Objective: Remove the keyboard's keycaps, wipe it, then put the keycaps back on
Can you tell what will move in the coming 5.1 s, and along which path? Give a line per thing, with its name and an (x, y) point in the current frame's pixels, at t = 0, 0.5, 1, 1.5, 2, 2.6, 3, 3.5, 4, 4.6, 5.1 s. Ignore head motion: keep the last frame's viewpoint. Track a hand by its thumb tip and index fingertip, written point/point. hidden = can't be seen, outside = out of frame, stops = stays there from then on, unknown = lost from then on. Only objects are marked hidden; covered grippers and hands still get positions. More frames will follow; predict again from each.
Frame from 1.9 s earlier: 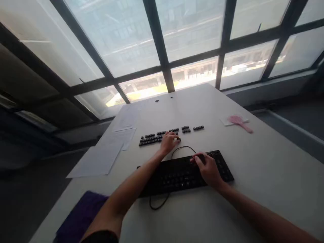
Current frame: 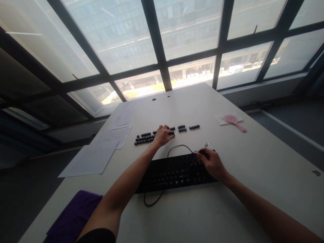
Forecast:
wire keycap puller with black handle: (204, 149) (195, 153) (193, 157) (197, 153) (201, 151) (201, 152) (200, 152) (201, 151) (201, 151) (205, 149) (194, 155)
black keycap: hidden hidden hidden hidden (192, 157) (180, 133) stops
left hand: (173, 136)/(173, 134) (187, 160)/(193, 160) (192, 170)/(192, 167) (192, 164)/(192, 159) (191, 162)/(193, 158) (180, 135)/(180, 132) (172, 135)/(172, 133) (171, 135)/(172, 133) (173, 136)/(173, 134) (178, 139)/(179, 138) (191, 162)/(195, 162)
right hand: (197, 153)/(198, 156) (192, 157)/(193, 160) (192, 161)/(191, 166) (193, 156)/(192, 160) (195, 153)/(194, 157) (196, 154)/(194, 159) (195, 155)/(193, 159) (196, 154)/(193, 159) (196, 154)/(194, 159) (199, 152)/(200, 158) (194, 163)/(191, 166)

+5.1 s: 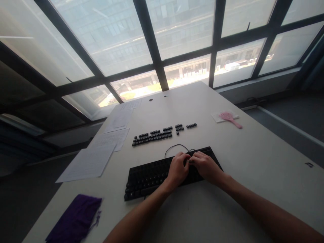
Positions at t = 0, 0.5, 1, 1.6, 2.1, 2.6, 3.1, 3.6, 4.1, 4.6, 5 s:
wire keycap puller with black handle: (191, 153) (196, 152) (198, 150) (200, 148) (202, 147) (194, 151) (200, 149) (201, 148) (203, 146) (203, 146) (209, 139)
black keycap: hidden hidden (193, 156) (181, 131) stops
black keycap: hidden hidden hidden hidden hidden hidden hidden (195, 154) (187, 134) (183, 132) (183, 132)
left hand: (188, 160)/(192, 161) (194, 164)/(196, 160) (193, 163)/(197, 161) (183, 133)/(183, 132) (182, 133)/(182, 130) (191, 160)/(196, 159) (197, 161)/(199, 159) (196, 160)/(200, 157) (188, 134)/(187, 133) (185, 132)/(184, 129) (195, 149)/(199, 149)
right hand: (191, 161)/(188, 165) (194, 156)/(194, 161) (194, 153)/(194, 159) (195, 151)/(194, 157) (197, 150)/(197, 155) (195, 157)/(195, 162) (197, 153)/(197, 158) (196, 151)/(197, 157) (198, 149)/(198, 155) (198, 148)/(197, 154) (204, 142)/(205, 146)

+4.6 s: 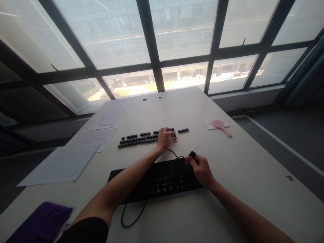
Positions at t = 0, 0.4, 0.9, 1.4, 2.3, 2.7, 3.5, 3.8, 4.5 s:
wire keycap puller with black handle: (193, 154) (199, 147) (189, 161) (194, 159) (197, 156) (198, 155) (200, 154) (200, 153) (197, 158)
black keycap: hidden hidden hidden hidden (191, 165) (192, 162) (181, 135) stops
left hand: (176, 137)/(175, 134) (184, 157)/(189, 157) (183, 166)/(189, 165) (191, 170)/(192, 168) (191, 170)/(195, 167) (193, 171)/(197, 165) (181, 135)/(181, 132) (188, 153)/(192, 152) (195, 170)/(193, 167)
right hand: (188, 156)/(186, 162) (194, 151)/(195, 155) (189, 165)/(189, 170) (192, 163)/(190, 167) (193, 159)/(193, 164) (194, 158)/(195, 164) (196, 156)/(195, 162) (197, 157)/(196, 161) (195, 162)/(193, 165)

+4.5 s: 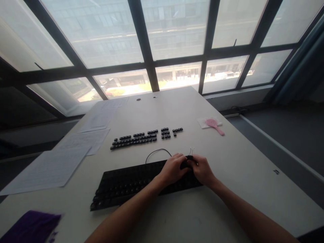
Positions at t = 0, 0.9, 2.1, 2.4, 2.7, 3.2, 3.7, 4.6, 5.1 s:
wire keycap puller with black handle: (190, 157) (195, 153) (199, 148) (199, 147) (201, 147) (192, 157) (190, 158) (195, 156) (198, 150)
black keycap: hidden (189, 158) (180, 136) stops
left hand: (189, 169)/(187, 166) (187, 163)/(191, 160) (181, 136)/(181, 135) (179, 134)/(180, 133) (178, 134)/(178, 132) (185, 158)/(188, 158) (188, 165)/(192, 163) (192, 163)/(193, 159) (191, 163)/(196, 161)
right hand: (189, 161)/(187, 164) (190, 155)/(190, 160) (195, 150)/(193, 156) (195, 149)/(193, 156) (196, 148)/(194, 154) (192, 161)/(191, 165) (192, 161)/(188, 166) (193, 157)/(192, 162) (194, 153)/(194, 158)

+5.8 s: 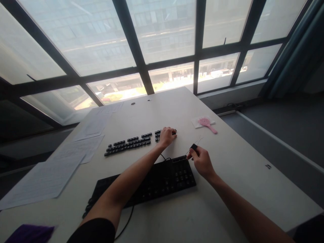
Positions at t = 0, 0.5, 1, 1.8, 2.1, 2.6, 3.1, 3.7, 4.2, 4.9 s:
wire keycap puller with black handle: (194, 146) (194, 147) (189, 156) (193, 163) (193, 161) (194, 160) (194, 161) (202, 154) stops
long black keycap: hidden hidden hidden hidden hidden hidden (186, 164) (175, 146) (177, 143) (178, 137)
left hand: (176, 135)/(177, 133) (173, 138)/(174, 136) (182, 172)/(186, 171) (188, 172)/(188, 165) (193, 176)/(189, 164) (192, 176)/(188, 164) (188, 174)/(188, 162) (176, 147)/(177, 148) (178, 147)/(178, 148) (164, 137)/(163, 140)
right hand: (190, 148)/(189, 155) (190, 150)/(190, 155) (188, 162)/(188, 166) (190, 165)/(189, 168) (190, 165)/(190, 168) (189, 164)/(187, 166) (189, 163)/(188, 167) (195, 155)/(194, 160) stops

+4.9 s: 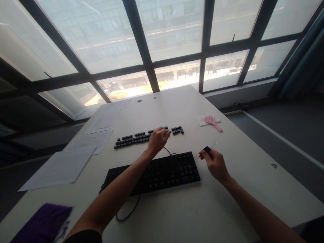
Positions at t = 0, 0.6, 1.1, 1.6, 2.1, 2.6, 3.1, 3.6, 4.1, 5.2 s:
wire keycap puller with black handle: (208, 149) (161, 166) (120, 168) (124, 167) (123, 168) (123, 167) (123, 167) (115, 176) (106, 191) (115, 176)
wide black keycap: hidden hidden hidden (105, 194) (112, 156) (114, 154) (114, 154) (110, 155) stops
left hand: (170, 132)/(169, 135) (105, 188)/(110, 184) (108, 198)/(111, 195) (107, 197)/(111, 194) (114, 155)/(115, 153) (116, 154)/(117, 152) (115, 154)/(115, 153) (105, 163)/(109, 161) (105, 200)/(110, 194) (109, 190)/(112, 184)
right hand: (202, 151)/(200, 154) (154, 173)/(156, 176) (114, 174)/(118, 179) (118, 173)/(121, 178) (119, 172)/(121, 178) (118, 172)/(121, 178) (117, 173)/(120, 179) (111, 182)/(113, 187) (109, 194)/(107, 198) (111, 180)/(111, 186)

